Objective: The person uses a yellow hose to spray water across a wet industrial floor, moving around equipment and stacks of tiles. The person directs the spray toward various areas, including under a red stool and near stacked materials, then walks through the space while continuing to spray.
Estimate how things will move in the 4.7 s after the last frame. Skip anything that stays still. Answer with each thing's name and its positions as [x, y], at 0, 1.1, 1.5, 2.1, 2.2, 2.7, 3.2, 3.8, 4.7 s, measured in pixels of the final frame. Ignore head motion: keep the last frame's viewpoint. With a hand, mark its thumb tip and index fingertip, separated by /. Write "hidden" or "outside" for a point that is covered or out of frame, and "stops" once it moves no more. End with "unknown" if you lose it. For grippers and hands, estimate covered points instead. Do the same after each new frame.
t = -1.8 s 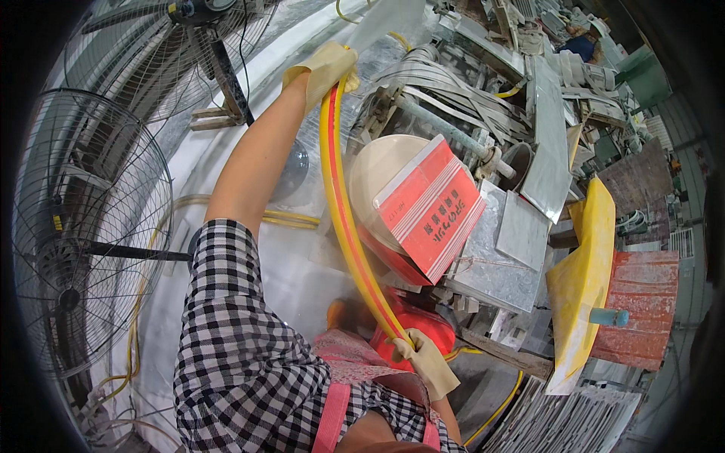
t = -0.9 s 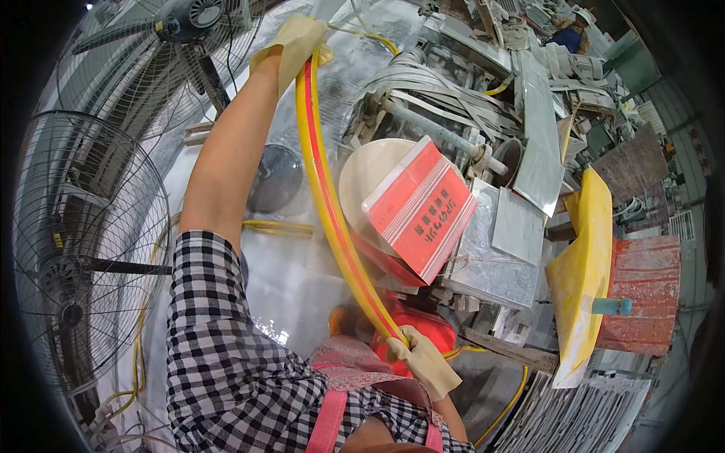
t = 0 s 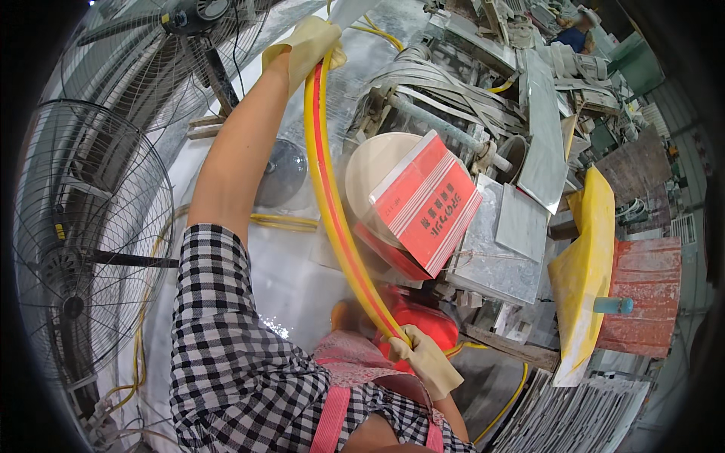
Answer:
yellow hose with red stripe: [332, 208] [322, 242] [326, 229] [327, 243] [334, 263] [333, 290] [343, 299] [326, 319] [328, 306]
left hand: [337, 32]/[338, 42] [288, 77]/[295, 86] [304, 64]/[310, 75] [298, 90]/[306, 100] [291, 118]/[299, 128] [274, 185]/[281, 190] [272, 220]/[278, 225] [257, 246]/[266, 252] [296, 224]/[301, 234]
right hand: [389, 340]/[390, 339] [391, 347]/[392, 344] [394, 345]/[395, 342] [400, 349]/[402, 346] [407, 354]/[408, 351] [413, 365]/[416, 362] [427, 362]/[433, 363] [418, 363]/[422, 359] [413, 364]/[417, 357]

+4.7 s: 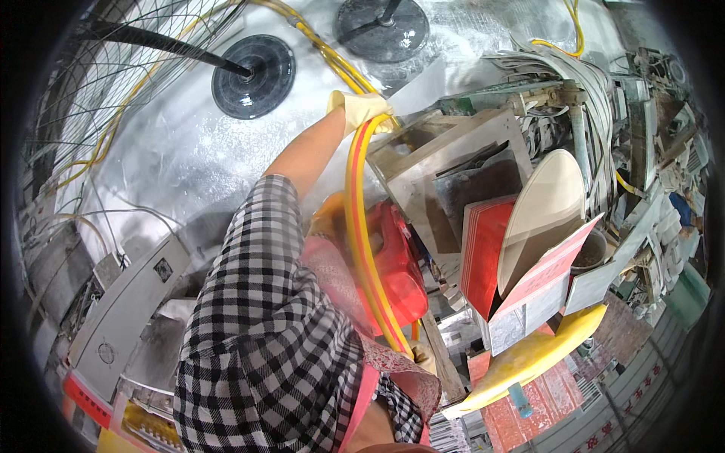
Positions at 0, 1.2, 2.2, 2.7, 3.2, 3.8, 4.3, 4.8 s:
yellow hose with red stripe: [359, 236] [366, 212] [336, 312] [331, 334] [338, 337] [329, 336] [294, 324] [306, 351]
left hand: [389, 114]/[383, 128] [374, 108]/[368, 107] [323, 178]/[324, 189] [324, 194]/[328, 204] [339, 196]/[344, 202] [244, 239]/[253, 243] [190, 245]/[201, 238] [188, 288]/[192, 289]
right hand: [394, 353]/[398, 343] [408, 323]/[404, 325] [408, 385]/[411, 368] [394, 396]/[403, 383] [386, 402]/[392, 390] [386, 403]/[390, 391] [383, 378]/[387, 374] [384, 399]/[389, 385]

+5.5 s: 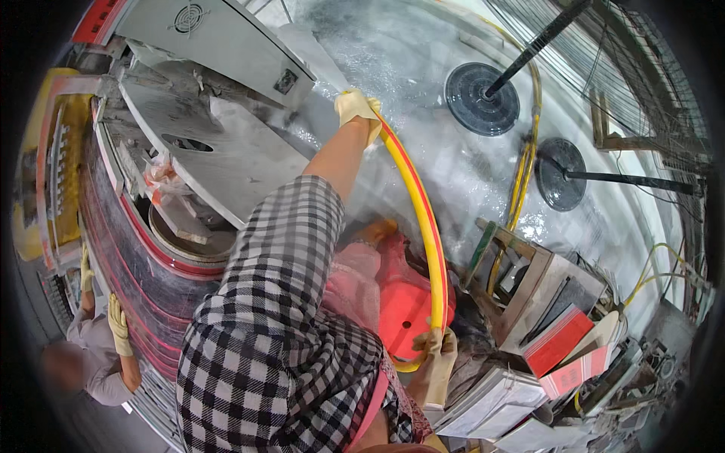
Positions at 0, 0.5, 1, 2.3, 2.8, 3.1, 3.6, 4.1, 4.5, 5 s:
yellow hose with red stripe: [428, 221] [427, 198] [433, 202] [428, 180] [411, 211] [407, 229] [403, 278] [422, 262] [445, 254] [442, 261]
left hand: [349, 88]/[356, 91] [352, 83]/[356, 84] [371, 93]/[375, 92] [372, 57]/[378, 59] [393, 87]/[399, 95] [432, 108]/[432, 119] [467, 177]/[460, 187] [486, 139]/[483, 151] [520, 142]/[516, 154] [525, 144]/[521, 157]
right hand: [440, 329]/[432, 325] [448, 304]/[436, 308] [453, 312]/[441, 311] [439, 302]/[429, 301] [423, 333]/[418, 328] [406, 360]/[401, 348] [382, 393]/[389, 383] [389, 377]/[393, 368] stops

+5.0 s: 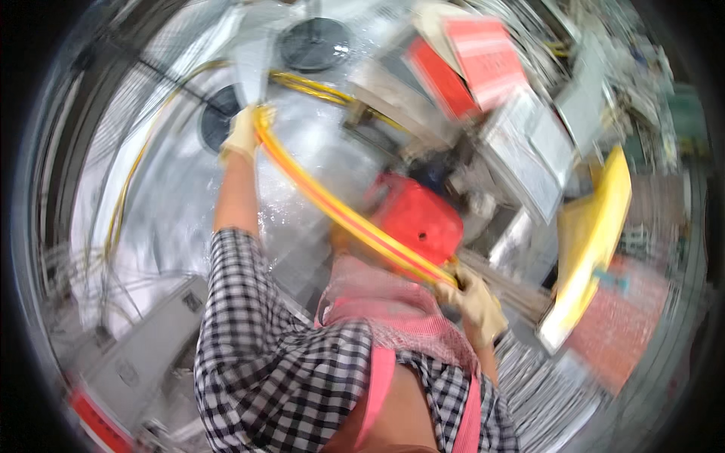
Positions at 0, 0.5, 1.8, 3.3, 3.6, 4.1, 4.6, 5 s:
yellow hose with red stripe: [338, 211] [371, 275] [470, 331] [536, 316] [531, 321] [509, 333] [496, 360] [508, 346]
left hand: [254, 104]/[268, 107] [274, 201]/[282, 202] [365, 282]/[372, 280] [525, 228]/[524, 236] [506, 240]/[506, 245] [462, 258]/[459, 263] [442, 289]/[446, 288] [455, 297]/[453, 293]
right hand: [436, 285]/[436, 278] [466, 312]/[464, 302] [538, 358]/[534, 349] [561, 371]/[552, 369] [561, 371]/[553, 368] [555, 370]/[549, 365] [554, 370]/[550, 363] [552, 374]/[546, 371]

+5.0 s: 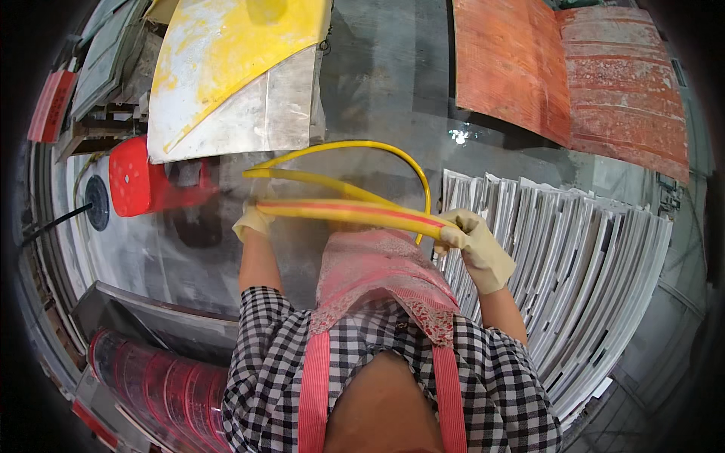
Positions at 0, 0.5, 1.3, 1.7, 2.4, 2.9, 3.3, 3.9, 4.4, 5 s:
yellow hose with red stripe: [346, 212] [503, 206] [461, 133] [444, 88] [428, 123] [450, 148] [477, 156] [456, 170] [428, 185] [402, 293]
left hand: [255, 193]/[259, 190] [410, 231]/[408, 203] [432, 180]/[418, 171] [423, 142]/[406, 135] [396, 161]/[381, 160] [416, 161]/[402, 155] [450, 160]/[440, 153] [436, 221]/[421, 215] [434, 250]/[416, 252] [452, 326]/[442, 331]
right hand: [443, 230]/[435, 227] [514, 235]/[491, 234] [466, 73]/[462, 74] [448, 30]/[444, 29] [451, 67]/[442, 71] [498, 129]/[493, 133] [530, 145]/[523, 150] [456, 122]/[454, 128] [387, 121]/[392, 128] [321, 276]/[325, 267]

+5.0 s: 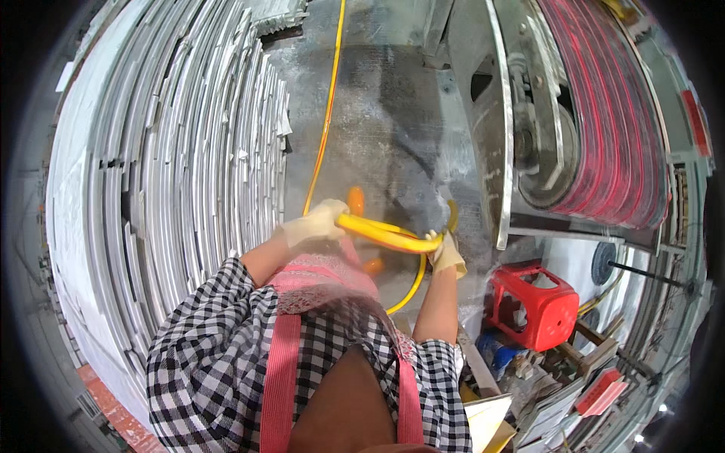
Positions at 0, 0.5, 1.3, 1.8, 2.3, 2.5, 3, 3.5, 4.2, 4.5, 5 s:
yellow hose with red stripe: [387, 238] [354, 127] [355, 71] [353, 59] [341, 10] [341, 4] outside outside outside outside outside
left hand: [343, 233]/[346, 219] [307, 144]/[304, 136] [319, 94]/[315, 97] [320, 69]/[315, 72] [316, 27]/[313, 35] [316, 21]/[312, 29] outside outside outside outside outside
right hand: [447, 227]/[441, 229] [410, 88]/[407, 96] [384, 45]/[387, 49] [388, 40]/[390, 42] outside outside outside outside outside outside outside

